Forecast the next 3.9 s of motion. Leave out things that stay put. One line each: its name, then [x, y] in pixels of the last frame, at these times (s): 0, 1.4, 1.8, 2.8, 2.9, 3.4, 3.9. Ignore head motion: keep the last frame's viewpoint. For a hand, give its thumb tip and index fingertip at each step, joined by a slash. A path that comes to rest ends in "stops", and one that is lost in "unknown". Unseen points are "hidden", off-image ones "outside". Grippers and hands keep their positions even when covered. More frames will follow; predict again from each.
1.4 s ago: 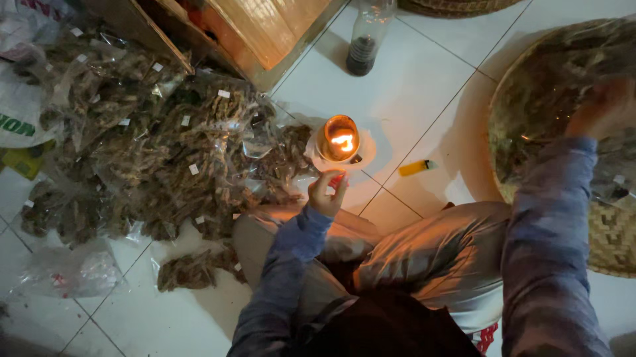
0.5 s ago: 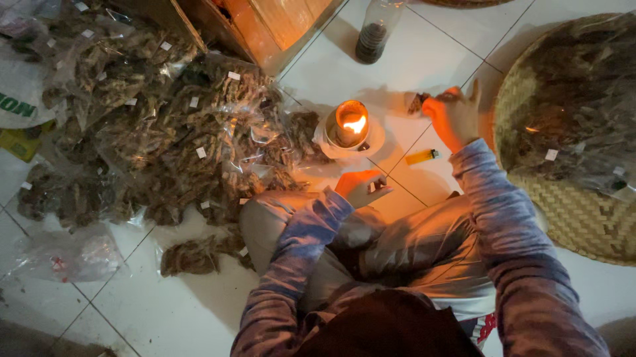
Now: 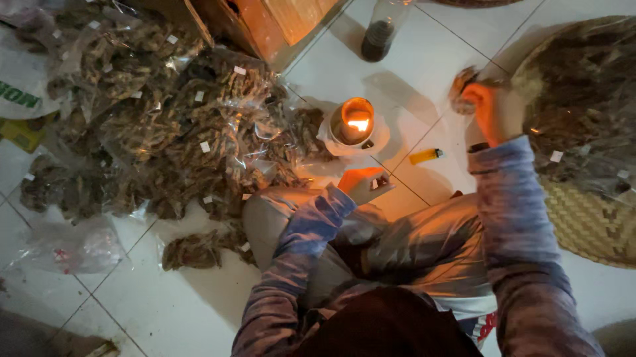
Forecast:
clear plastic bag of brown dried pieces: [464, 90] [392, 200] [393, 206] [383, 225] [381, 224] [391, 228] [398, 231]
left hand: [392, 188]/[385, 182] [397, 209]/[394, 181] [395, 210]/[391, 185] [383, 197]/[375, 187] [375, 195]/[372, 191] [375, 194]/[376, 193] [372, 200]/[382, 200]
right hand: [468, 94]/[467, 91] [429, 170]/[425, 170] [425, 186]/[426, 183] [404, 185]/[393, 184] [410, 181]/[396, 185] [422, 193]/[413, 195] [433, 199]/[423, 200]

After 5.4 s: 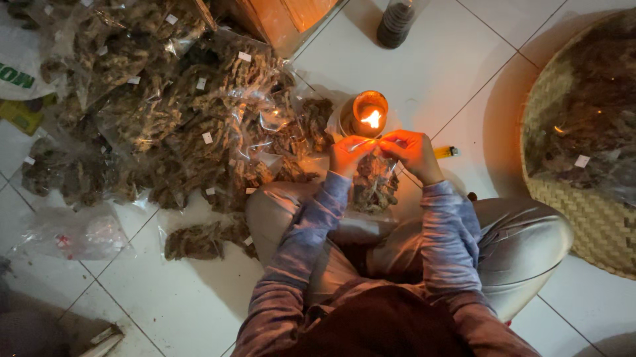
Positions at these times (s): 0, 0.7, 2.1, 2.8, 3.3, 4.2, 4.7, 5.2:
clear plastic bag of brown dried pieces: [375, 181] [376, 173] [377, 169] [377, 169] [374, 169] [371, 169] stops
left hand: [371, 144]/[372, 141] [372, 137]/[371, 135] [370, 137]/[369, 135] [366, 141]/[365, 138] [360, 142]/[361, 141] [352, 147]/[356, 146] [349, 149]/[353, 147] [346, 150]/[351, 148]
right hand: [385, 144]/[382, 142] [385, 135]/[386, 134] [386, 134]/[391, 132] [388, 134]/[392, 133] [384, 134]/[389, 130] [386, 133]/[384, 133] stops

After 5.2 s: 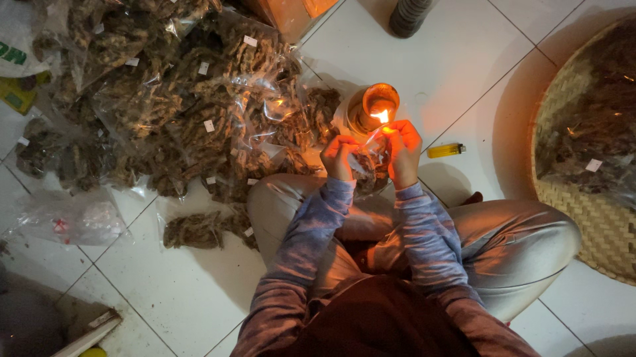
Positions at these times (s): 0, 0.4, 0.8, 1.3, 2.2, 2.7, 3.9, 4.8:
clear plastic bag of brown dried pieces: [371, 167] [376, 169] [388, 180] [396, 179] [416, 172] stops
left hand: [348, 145]/[354, 143] [355, 150]/[359, 149] [385, 162]/[386, 164] [376, 151]/[379, 151] [396, 147]/[394, 142] [395, 146]/[393, 142] [392, 146]/[391, 143] [397, 149]/[395, 144]
right hand: [390, 130]/[387, 130] [397, 141]/[403, 134] [397, 171]/[402, 165] [414, 160]/[412, 160] [434, 138]/[429, 140] [438, 140]/[433, 142] [448, 143]/[445, 145] [455, 149]/[452, 151]

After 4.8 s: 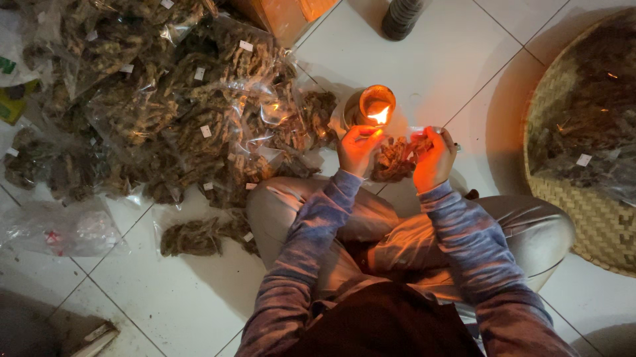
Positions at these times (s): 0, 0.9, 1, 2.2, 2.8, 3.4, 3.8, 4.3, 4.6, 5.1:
clear plastic bag of brown dried pieces: [396, 157] [390, 160] [384, 159] outside hidden hidden hidden hidden hidden hidden
clear plastic bag of brown dried pieces: hidden hidden hidden hidden hidden hidden [564, 97] [392, 167] [405, 175] [399, 167]
left hand: [377, 134]/[376, 130] [371, 137]/[370, 134] [373, 142]/[371, 138] [37, 4]/outside [250, 107]/[230, 100] [265, 93]/[257, 88] [344, 150]/[351, 135] [405, 192]/[405, 153] [394, 195]/[404, 158] [397, 190]/[404, 158]
right hand: [433, 131]/[430, 133] [426, 133]/[425, 131] [419, 131]/[428, 125] [630, 92]/[608, 99] outside [613, 121]/[618, 116] [584, 84]/[590, 64] [401, 163]/[385, 134] [436, 131]/[443, 99] [435, 129]/[432, 128]

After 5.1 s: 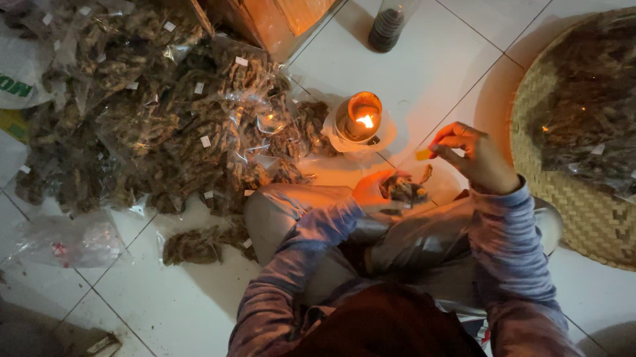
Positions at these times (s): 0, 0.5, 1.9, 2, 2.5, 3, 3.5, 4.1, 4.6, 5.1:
clear plastic bag of brown dried pieces: [405, 186] [401, 182] [371, 223] [379, 220] [377, 192] [373, 191] [375, 192] [374, 188] [369, 187] [378, 181]
left hand: [404, 208]/[410, 176] [402, 202]/[404, 171] [381, 206]/[398, 189] [384, 203]/[401, 186] [382, 177]/[380, 164] [363, 164]/[366, 161] [363, 163]/[369, 155] [349, 151]/[363, 150] [346, 148]/[357, 143] [344, 140]/[350, 137]
right hand: [439, 150]/[435, 149] [433, 164]/[435, 156] [388, 197]/[376, 188] [392, 184]/[388, 181] [400, 156]/[394, 155] [397, 152]/[390, 159] [399, 147]/[390, 151] [404, 142]/[394, 146] [403, 147]/[394, 144] [400, 145]/[391, 140]

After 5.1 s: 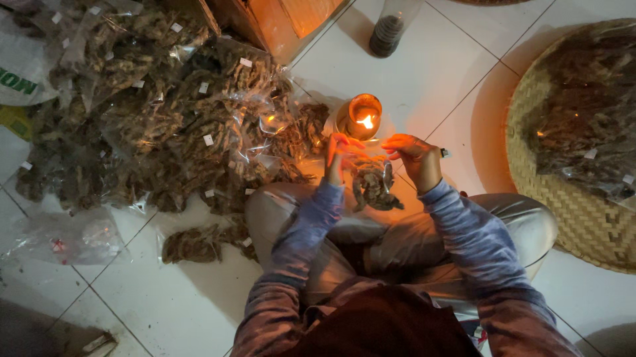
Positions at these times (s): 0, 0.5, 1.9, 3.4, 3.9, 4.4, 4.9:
clear plastic bag of brown dried pieces: [375, 183] [375, 184] [372, 172] [366, 161] [361, 160] stops
left hand: [342, 143]/[348, 141] [364, 148]/[369, 143] [366, 137]/[364, 135] [358, 141]/[357, 138] [349, 144]/[351, 142] [347, 144]/[350, 142] [341, 145]/[347, 144]
right hand: [396, 149]/[387, 144] [396, 148]/[387, 143] [383, 136]/[383, 136] [375, 135]/[377, 133] stops

